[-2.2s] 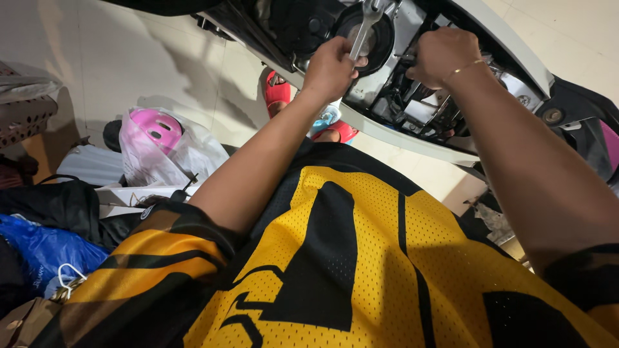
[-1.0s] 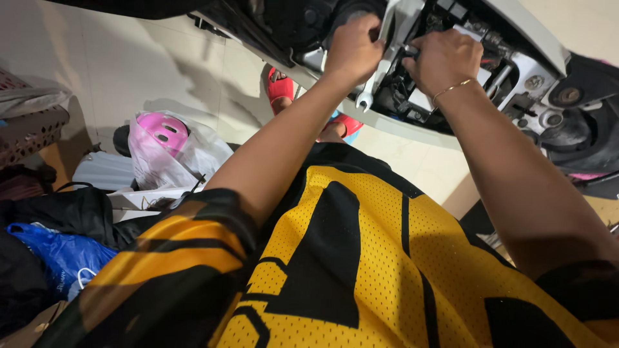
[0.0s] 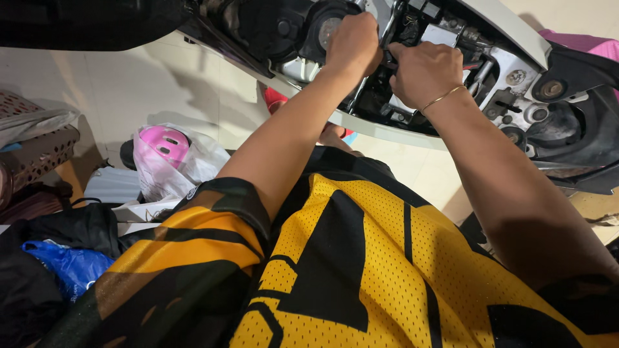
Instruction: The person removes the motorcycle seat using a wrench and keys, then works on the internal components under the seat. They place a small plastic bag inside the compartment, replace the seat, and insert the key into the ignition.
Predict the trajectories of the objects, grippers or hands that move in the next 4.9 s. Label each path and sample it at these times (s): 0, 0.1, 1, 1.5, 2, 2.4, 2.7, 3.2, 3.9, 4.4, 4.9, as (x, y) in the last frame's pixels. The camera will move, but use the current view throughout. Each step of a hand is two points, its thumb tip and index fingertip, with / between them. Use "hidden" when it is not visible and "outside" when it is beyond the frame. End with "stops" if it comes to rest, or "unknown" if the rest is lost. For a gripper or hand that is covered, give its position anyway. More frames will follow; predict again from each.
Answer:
bunch of keys: (391, 58) (389, 58) (393, 58) (391, 60) (395, 52) (395, 56) (398, 56) (471, 75) (409, 51) (420, 46) (429, 50)
left hand: (368, 50)/(370, 42) (367, 51)/(369, 39) (352, 97)/(352, 90) (362, 73)/(362, 72) (358, 87)/(351, 81) (369, 82)/(358, 82) (378, 67)/(375, 49) (388, 71)/(387, 43) (386, 68)/(383, 48) (378, 70)/(376, 52) (368, 71)/(375, 47)
right hand: (397, 80)/(393, 48) (396, 80)/(393, 50) (398, 72)/(391, 51) (388, 73)/(389, 51) (389, 67)/(391, 48) (389, 67)/(397, 50) (393, 63)/(393, 41) (447, 79)/(448, 65) (406, 66)/(409, 43) (407, 59)/(411, 30) (415, 63)/(427, 47)

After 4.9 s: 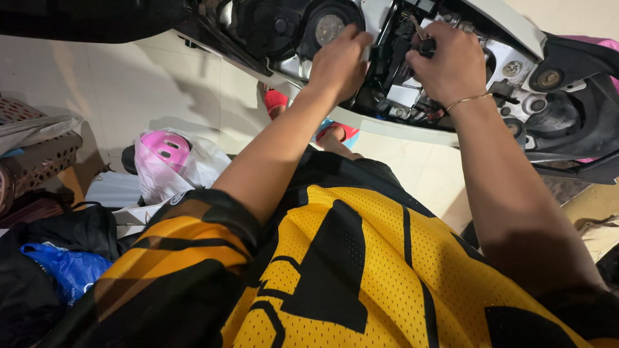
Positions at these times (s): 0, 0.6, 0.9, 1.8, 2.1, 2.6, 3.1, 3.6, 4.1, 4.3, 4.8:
bunch of keys: (424, 42) (391, 50) (387, 47) (386, 48) (383, 49) (385, 47) (390, 50) (391, 47) (391, 48) (392, 47) (392, 56)
left hand: (364, 64)/(370, 41) (345, 97)/(349, 91) (348, 93)/(349, 90) (352, 91)/(351, 89) (355, 85)/(354, 89) (354, 92)/(352, 93) (350, 96)/(354, 90) (353, 103)/(344, 89) (354, 100)/(348, 92) (345, 80)/(345, 76) (348, 75)/(339, 76)
right hand: (411, 55)/(422, 39) (379, 68)/(391, 44) (378, 68)/(393, 46) (381, 66)/(393, 46) (379, 66)/(394, 54) (381, 64)/(395, 48) (380, 65)/(394, 43) (379, 65)/(394, 45) (382, 64)/(396, 44) (380, 65)/(394, 42) (383, 66)/(396, 53)

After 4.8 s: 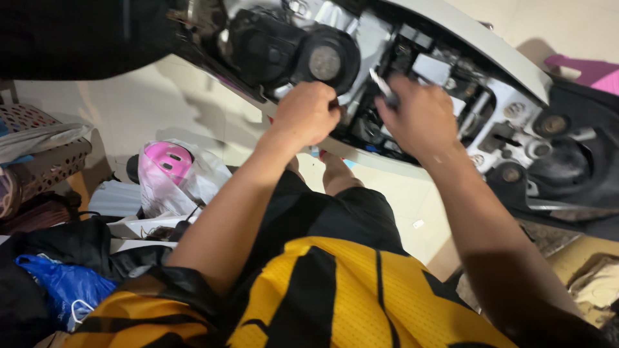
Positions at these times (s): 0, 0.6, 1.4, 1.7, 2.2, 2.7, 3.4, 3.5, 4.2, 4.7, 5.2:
bunch of keys: (386, 92) (378, 137) (367, 120) (364, 116) (367, 118) (419, 149) (391, 139) (396, 138) (403, 141) (407, 134) (409, 141)
left hand: (340, 108)/(332, 109) (340, 110)/(331, 112) (339, 111)/(332, 112) (340, 111)/(335, 111) (339, 111)/(333, 111) (340, 111)/(334, 112) (339, 113)/(334, 113) (339, 111)/(337, 108) (345, 123)/(341, 122) (351, 125)/(345, 122) (358, 120)/(348, 119)
right hand: (376, 102)/(390, 89) (381, 149)/(383, 133) (363, 127)/(366, 115) (360, 123)/(362, 114) (364, 122)/(362, 115) (415, 125)/(412, 135) (365, 128)/(357, 114) (366, 129)/(356, 115) (373, 124)/(370, 115) (375, 94)/(387, 70) (372, 97)/(388, 77)

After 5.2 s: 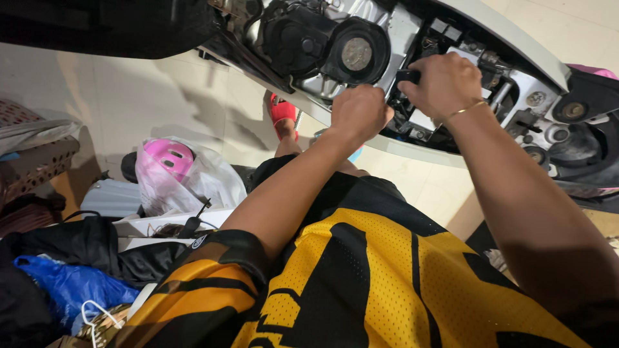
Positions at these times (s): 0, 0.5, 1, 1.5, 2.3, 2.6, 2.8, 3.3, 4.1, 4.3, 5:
bunch of keys: (436, 129) (439, 123) (433, 116) (439, 111) (451, 102) (453, 109) (449, 112) (455, 117) (433, 104) (418, 133) (444, 135)
left hand: (388, 110)/(377, 108) (388, 95)/(379, 95) (385, 104)/(377, 101) (391, 97)/(381, 95) (388, 121)/(380, 116) (391, 122)/(375, 121) (380, 116)/(370, 119) (380, 116)/(370, 119) (372, 110)/(359, 111) (372, 115)/(360, 113) (386, 105)/(380, 102)
right hand: (402, 88)/(415, 68) (403, 91)/(416, 70) (404, 84)/(417, 68) (406, 83)/(415, 61) (430, 103)/(437, 92) (430, 109)/(437, 99) (429, 112)/(434, 103) (433, 117)/(437, 109) (416, 107)/(420, 97) (403, 97)/(412, 81) (435, 103)/(433, 99)

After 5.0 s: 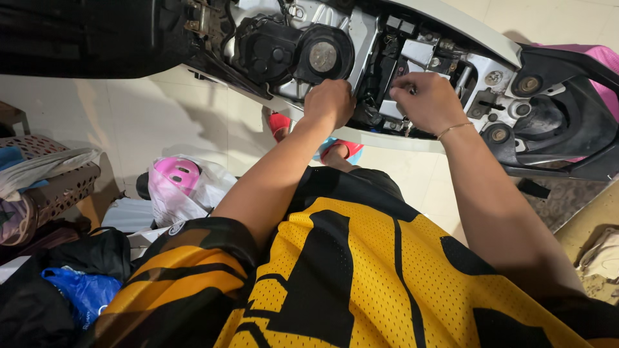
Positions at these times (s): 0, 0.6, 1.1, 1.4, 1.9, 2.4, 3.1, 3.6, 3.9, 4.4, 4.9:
silver open-end wrench: (363, 70) (368, 56) (374, 50) (384, 57) (449, 23) (423, 12) (405, 28) (386, 66) (366, 66) (337, 60) (314, 53)
bunch of keys: (407, 121) (459, 88) (434, 105) (414, 97) hidden hidden (435, 69) (411, 100) (402, 106) (387, 98) (364, 29)
left hand: (353, 99)/(349, 97) (351, 105)/(342, 105) (358, 95)/(354, 94) (362, 97)/(358, 94) (369, 84)/(370, 56) (371, 76)/(369, 69) (361, 51)/(357, 24) (328, 76)/(332, 82) (318, 79)/(315, 78) (302, 83)/(295, 61) (284, 88)/(266, 73)
right hand: (393, 91)/(394, 89) (452, 56)/(450, 58) (390, 53)/(393, 60) (380, 48)/(390, 59) (455, 17)/(461, 31) (427, 4)/(434, 19) (406, 37)/(407, 34) (408, 59)/(406, 76) (393, 53)/(392, 67) (375, 48)/(376, 59) (346, 33)/(356, 27)

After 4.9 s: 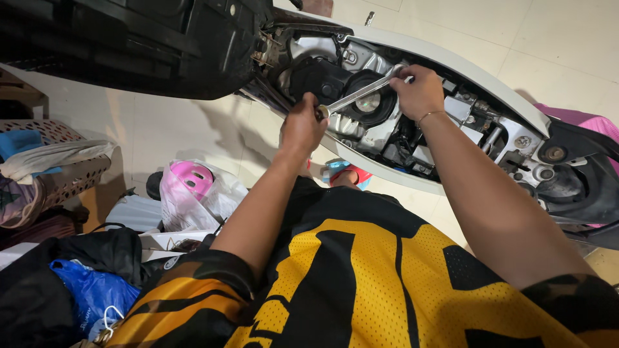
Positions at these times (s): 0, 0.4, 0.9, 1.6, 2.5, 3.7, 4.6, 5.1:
silver open-end wrench: (360, 94) (362, 92) (397, 111) (395, 113) (396, 112) (403, 113) (409, 106) (407, 106)
bunch of keys: (408, 80) (406, 72) (424, 72) (414, 79) hidden (460, 157) (452, 156) hidden
left hand: (327, 120)/(313, 105) (328, 112)/(322, 105) (379, 146)/(375, 145) (380, 145)/(373, 136) (377, 144)/(366, 130) (393, 138)/(385, 135) (400, 130)/(392, 125) (393, 125)/(393, 127)
right hand: (392, 81)/(400, 77) (392, 76)/(399, 68) (419, 81)/(420, 67) (409, 91)/(418, 76) (419, 107)/(415, 82) (444, 156)/(447, 147) (437, 155)/(438, 146) (405, 110)/(414, 106)

